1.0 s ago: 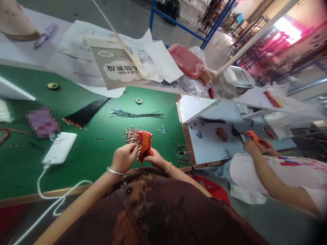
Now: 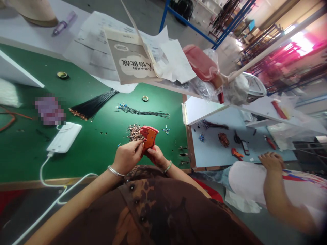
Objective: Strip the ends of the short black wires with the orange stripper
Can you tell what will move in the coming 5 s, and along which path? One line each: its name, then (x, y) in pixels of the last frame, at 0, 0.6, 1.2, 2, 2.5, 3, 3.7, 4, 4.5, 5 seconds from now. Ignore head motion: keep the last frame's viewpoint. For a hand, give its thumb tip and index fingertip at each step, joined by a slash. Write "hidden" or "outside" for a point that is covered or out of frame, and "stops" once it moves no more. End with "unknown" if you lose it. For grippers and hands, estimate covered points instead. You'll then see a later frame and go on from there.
orange wire stripper: (149, 138) (147, 139) (150, 140) (154, 148) (154, 149) (152, 147) (152, 159) stops
short black wire with blue tip: (132, 143) (137, 143) (131, 141) (134, 142) (134, 142) (131, 143) (127, 144) (133, 150) (127, 158) (123, 155)
left hand: (143, 145)/(144, 143) (141, 144)/(142, 145) (135, 142)/(136, 144) (139, 145)/(140, 146) (139, 145)/(139, 146) (134, 144)/(136, 145) (133, 147)/(134, 147) (139, 154)/(139, 155) (130, 159)/(131, 160) (125, 157)/(126, 157)
right hand: (148, 150)/(141, 146) (144, 149)/(144, 149) (149, 145)/(146, 144) (153, 155)/(147, 155) (150, 155)/(146, 157) (146, 152)/(148, 153) (153, 163)/(155, 158) (145, 149)/(147, 152) (153, 140)/(154, 146) (154, 160)/(156, 146)

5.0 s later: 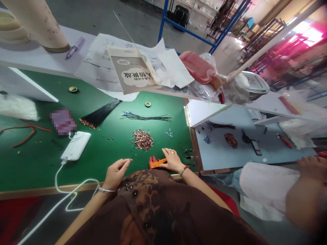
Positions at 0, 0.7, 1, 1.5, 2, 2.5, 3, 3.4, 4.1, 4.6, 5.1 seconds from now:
orange wire stripper: (158, 163) (162, 150) (158, 153) (158, 153) (158, 153) (157, 152) stops
short black wire with blue tip: (129, 160) (128, 148) (131, 149) (134, 150) (133, 150) (134, 149) (131, 148) (117, 151) (136, 149) stops
left hand: (131, 162)/(132, 162) (138, 152)/(139, 150) (139, 153)/(142, 150) (142, 155)/(145, 152) (142, 156)/(143, 153) (143, 154)/(143, 154) (141, 153)/(139, 156) (140, 151)/(139, 152) stops
right hand: (159, 164)/(161, 150) (162, 166)/(154, 157) (159, 167)/(152, 161) (160, 162)/(154, 163) (161, 162)/(155, 163) (158, 160)/(157, 163) (156, 159)/(152, 161) (163, 159)/(154, 161) (160, 158)/(155, 161) stops

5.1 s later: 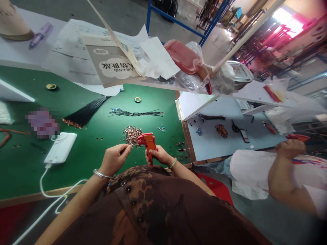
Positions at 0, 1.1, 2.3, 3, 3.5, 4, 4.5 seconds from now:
orange wire stripper: (149, 144) (148, 146) (157, 155) (157, 155) (149, 160) (147, 144) (144, 146)
short black wire with blue tip: (126, 146) (126, 147) (134, 159) (119, 158) (124, 148) (127, 145) (132, 148)
left hand: (131, 147)/(131, 149) (131, 149)/(131, 152) (133, 158)/(134, 162) (121, 157)/(122, 159) (127, 148)/(126, 148) (131, 147)/(130, 148) (136, 150)/(136, 152)
right hand: (150, 151)/(147, 155) (147, 155)/(145, 155) (137, 150)/(142, 156) (142, 142)/(142, 139) (155, 164)/(154, 158) (145, 158)/(140, 152) (141, 162)/(138, 151)

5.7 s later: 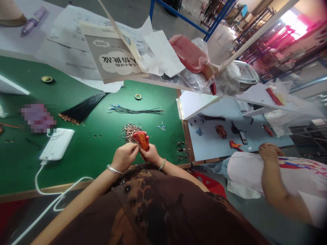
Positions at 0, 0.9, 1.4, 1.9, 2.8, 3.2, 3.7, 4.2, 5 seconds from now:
orange wire stripper: (143, 142) (151, 148) (151, 145) (149, 147) (151, 147) (152, 146) (152, 145) (154, 159) (154, 159)
short black wire with blue tip: (134, 145) (129, 141) (126, 139) (124, 142) (125, 140) (127, 140) (118, 142) (120, 147) (124, 160)
left hand: (138, 147)/(139, 150) (135, 145)/(135, 146) (129, 141)/(131, 141) (130, 144)/(130, 146) (134, 145)/(134, 146) (131, 144)/(133, 143) (130, 146)/(130, 148) (132, 150)/(133, 151) (125, 161)/(125, 162)
right hand: (137, 149)/(142, 151) (151, 152)/(143, 155) (147, 150)/(145, 155) (147, 152)/(143, 153) (148, 154)/(144, 156) (146, 153)/(145, 154) (147, 151)/(146, 151) (145, 152)/(145, 150) (143, 140)/(144, 145)

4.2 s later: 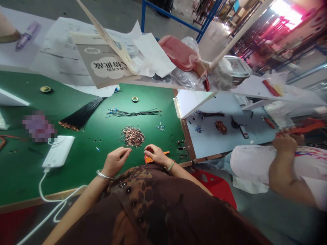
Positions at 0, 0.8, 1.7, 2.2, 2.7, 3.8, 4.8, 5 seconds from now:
orange wire stripper: (150, 159) (150, 159) (150, 159) (150, 159) (152, 157) (151, 159) (132, 145) (131, 144)
short black wire with blue tip: (119, 150) (124, 162) (131, 159) (126, 158) (125, 147) (123, 145) (117, 151) (117, 150)
left hand: (131, 152)/(132, 153) (124, 163)/(125, 164) (131, 160)/(133, 161) (126, 159)/(128, 159) (129, 148)/(130, 148) (127, 147)/(129, 147) (135, 150)/(136, 150) (136, 150)/(136, 149)
right hand: (145, 153)/(145, 151) (142, 141)/(143, 146) (135, 153)/(138, 157) (143, 141)/(144, 144) (157, 162)/(155, 151) (158, 183)/(139, 170) (138, 156)/(138, 153) (137, 155)/(138, 153)

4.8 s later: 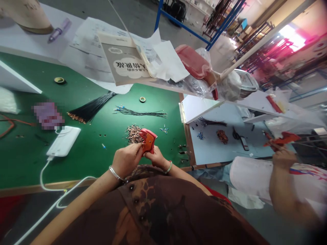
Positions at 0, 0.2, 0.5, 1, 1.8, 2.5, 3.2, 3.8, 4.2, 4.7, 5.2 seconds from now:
orange wire stripper: (148, 142) (148, 140) (146, 141) (142, 139) (146, 147) (153, 144) (152, 144) (153, 142) (151, 143) (155, 144) (154, 143)
short black wire with blue tip: (125, 147) (125, 146) (124, 147) (135, 143) (128, 141) (127, 139) (128, 140) (127, 138) (127, 140) (117, 137) (115, 138)
left hand: (142, 148)/(142, 148) (142, 148)/(142, 148) (142, 148)/(140, 151) (139, 144)/(140, 146) (131, 143)/(133, 143) (131, 141)/(133, 140) (133, 143)/(135, 143) (131, 141)/(133, 140) (133, 142)/(133, 145) (132, 142)/(133, 142) (134, 142)/(135, 141)
right hand: (143, 155)/(143, 152) (142, 153)/(143, 152) (140, 152)/(142, 151) (138, 146)/(140, 149) (145, 157)/(141, 154) (149, 158)/(141, 154) (151, 154)/(141, 154) (150, 149)/(144, 154) (147, 150)/(144, 154) (155, 151)/(145, 153) (153, 150)/(143, 153)

